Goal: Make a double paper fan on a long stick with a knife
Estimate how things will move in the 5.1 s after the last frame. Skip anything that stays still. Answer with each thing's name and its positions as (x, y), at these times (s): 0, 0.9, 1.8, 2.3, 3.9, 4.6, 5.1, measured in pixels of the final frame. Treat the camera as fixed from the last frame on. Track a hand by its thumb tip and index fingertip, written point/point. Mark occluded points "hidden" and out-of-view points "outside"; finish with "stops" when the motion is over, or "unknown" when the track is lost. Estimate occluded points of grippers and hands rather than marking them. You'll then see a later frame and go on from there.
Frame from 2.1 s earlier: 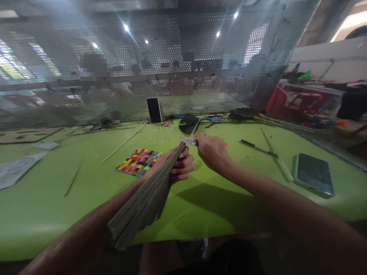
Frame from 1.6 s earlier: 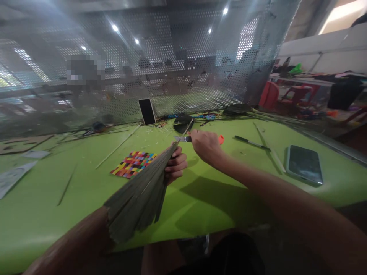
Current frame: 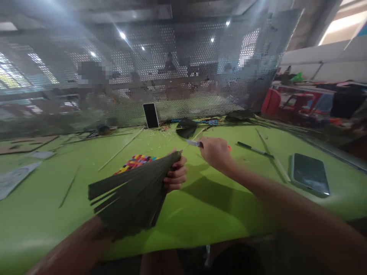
pleated dark green leaf fan: (136, 197) (156, 226) (164, 219) (161, 224) (173, 221) (171, 217) (170, 220)
orange-handled knife: (210, 146) (215, 138) (204, 154) (209, 148) (211, 153) stops
thin stem strip: hidden (204, 159) (204, 159) (204, 159) (204, 159) (204, 159) (197, 155)
left hand: (182, 155)/(182, 165) (186, 163)/(187, 164) (191, 162)/(189, 167) (192, 165)/(194, 168) (180, 164)/(175, 162) (176, 165)/(171, 163) (182, 160)/(182, 156)
right hand: (202, 141)/(203, 144) (208, 136)/(208, 136) (199, 154)/(198, 157) (203, 146)/(203, 149) outside (228, 171)/(226, 174) (206, 155)/(207, 157)

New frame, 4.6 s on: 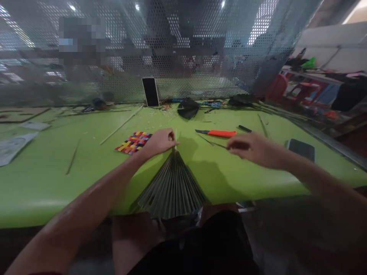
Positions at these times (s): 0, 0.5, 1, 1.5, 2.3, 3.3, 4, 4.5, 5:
thin stem strip: (205, 140) (200, 135) (188, 133) (188, 134) (186, 136) (188, 132) (187, 140) (188, 135) (189, 137)
left hand: (179, 143)/(174, 141) (185, 138)/(185, 135) (183, 136)/(184, 133) (182, 135)/(180, 138) (181, 133)/(180, 138) (184, 134)/(185, 131) (182, 136)/(180, 140) (183, 134)/(183, 132) (182, 138)/(183, 141)
right hand: (230, 150)/(228, 152) (207, 136)/(209, 138) (197, 134)/(192, 135) (196, 134)/(198, 137) (190, 142)/(194, 146) (196, 134)/(195, 138) (193, 139)/(192, 144) (193, 136)/(193, 141) (194, 136)/(194, 141)

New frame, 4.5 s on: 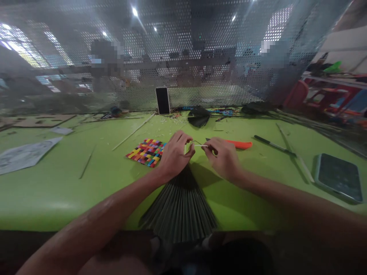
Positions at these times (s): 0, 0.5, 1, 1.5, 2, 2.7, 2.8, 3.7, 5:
thin stem strip: (199, 145) (199, 148) (199, 146) (199, 148) (196, 153) (200, 147) (200, 147) (200, 144) (198, 149)
left hand: (193, 144)/(193, 142) (192, 149)/(193, 151) (195, 148)/(196, 145) (195, 150)/(195, 154) (193, 151)/(192, 155) (194, 150)/(194, 155) (194, 151)/(193, 155) (195, 151)/(196, 153) (194, 155)/(193, 157)
right hand: (204, 147)/(204, 152) (205, 147)/(205, 152) (203, 148)/(203, 152) (204, 148)/(203, 153) (201, 155)/(198, 159) (204, 148)/(204, 153) (204, 149)/(204, 155) (203, 148)/(203, 153) (202, 152)/(205, 156)

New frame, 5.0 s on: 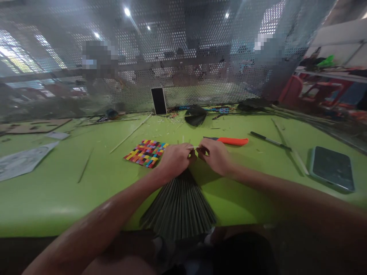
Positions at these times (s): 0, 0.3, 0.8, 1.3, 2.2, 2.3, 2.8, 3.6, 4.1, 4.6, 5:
thin stem strip: (195, 147) (195, 150) (196, 145) (205, 134) (195, 145) (195, 145) (196, 147) (196, 151) (196, 146) (197, 149) (197, 150)
left hand: (191, 153)/(190, 156) (194, 152)/(189, 159) (194, 151)/(194, 151) (199, 149)/(199, 148) (192, 149)/(196, 148) (191, 150)/(195, 150) (192, 150)/(192, 154) (194, 150)/(190, 156) (192, 148)/(195, 145) (190, 153)/(191, 155) (191, 153)/(191, 157)
right hand: (199, 150)/(202, 154) (197, 152)/(202, 156) (200, 149)/(202, 153) (203, 140)/(204, 142) (198, 145)/(198, 149) (199, 146)/(198, 149) (200, 149)/(201, 151) (196, 152)/(199, 157) (201, 147)/(200, 150) (200, 150)/(198, 152) (201, 152)/(199, 154)

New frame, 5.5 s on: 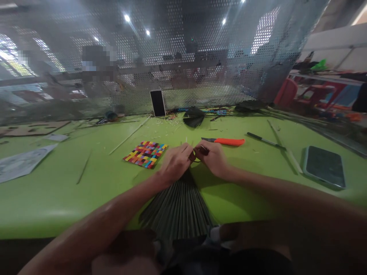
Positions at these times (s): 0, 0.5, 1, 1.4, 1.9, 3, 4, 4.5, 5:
thin stem strip: (195, 156) (194, 157) (194, 158) (194, 159) (194, 159) (195, 149) (204, 148) (210, 148) (195, 144)
left hand: (191, 152)/(190, 158) (192, 152)/(189, 157) (191, 150)/(189, 155) (190, 150)/(189, 155) (191, 151)/(190, 155) (190, 151)/(189, 154) (189, 146)/(194, 145) (198, 150)/(200, 140) (191, 146)/(192, 149)
right hand: (195, 150)/(201, 156) (194, 152)/(201, 158) (194, 151)/(194, 159) (193, 151)/(195, 160) (194, 150)/(198, 159) (199, 151)/(200, 152) (314, 174)/(312, 173) (217, 151)/(218, 160) (199, 145)/(200, 150)

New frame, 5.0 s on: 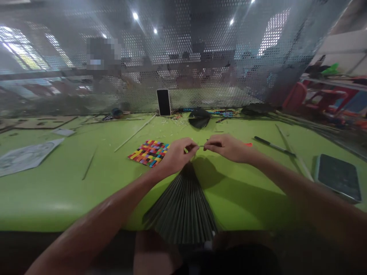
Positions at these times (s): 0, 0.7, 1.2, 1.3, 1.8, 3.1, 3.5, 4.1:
thin stem strip: (201, 147) (199, 151) (198, 151) (198, 148) (198, 152) stops
left hand: (198, 148)/(198, 151) (195, 154)/(193, 158) (194, 150)/(191, 155) (195, 150)/(193, 151) (194, 154)/(193, 159) (197, 158)/(194, 161) (196, 153)/(193, 156) (194, 153)/(192, 158)
right hand: (206, 147)/(206, 152) (204, 153)/(206, 158) (203, 154)/(202, 158) (205, 152)/(203, 156) (203, 154)/(202, 158) (204, 157)/(202, 162) (203, 153)/(199, 158) (203, 152)/(202, 156)

